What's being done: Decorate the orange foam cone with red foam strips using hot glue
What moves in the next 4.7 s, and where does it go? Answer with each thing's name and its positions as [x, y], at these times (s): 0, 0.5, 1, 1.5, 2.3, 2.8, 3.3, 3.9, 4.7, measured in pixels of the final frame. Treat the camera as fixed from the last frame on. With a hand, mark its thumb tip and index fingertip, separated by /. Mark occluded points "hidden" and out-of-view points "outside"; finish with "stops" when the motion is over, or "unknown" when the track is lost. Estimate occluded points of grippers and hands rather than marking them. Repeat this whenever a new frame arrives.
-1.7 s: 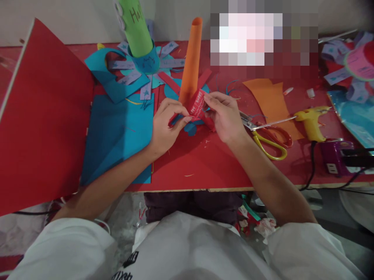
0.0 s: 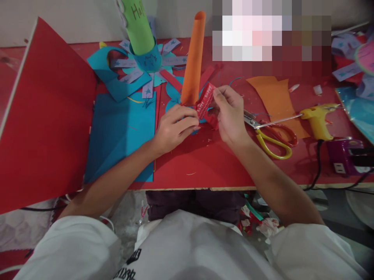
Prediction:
red strip with white lettering: [205, 100] [202, 98] [200, 100] [199, 101] stops
left hand: [199, 128]/[196, 128] [194, 116]/[191, 119] [193, 115]/[189, 117] [194, 115]/[188, 119] [193, 113]/[188, 117] [192, 112]/[186, 117] [192, 112]/[186, 118] [193, 112]/[185, 118] [193, 109]/[186, 116]
right hand: [215, 87]/[212, 100] [211, 88]/[209, 103] [207, 94]/[206, 105] [205, 96]/[205, 106] [204, 97]/[202, 107] [204, 98]/[201, 107] [203, 99]/[200, 106] [204, 99]/[201, 107] [205, 96]/[201, 106]

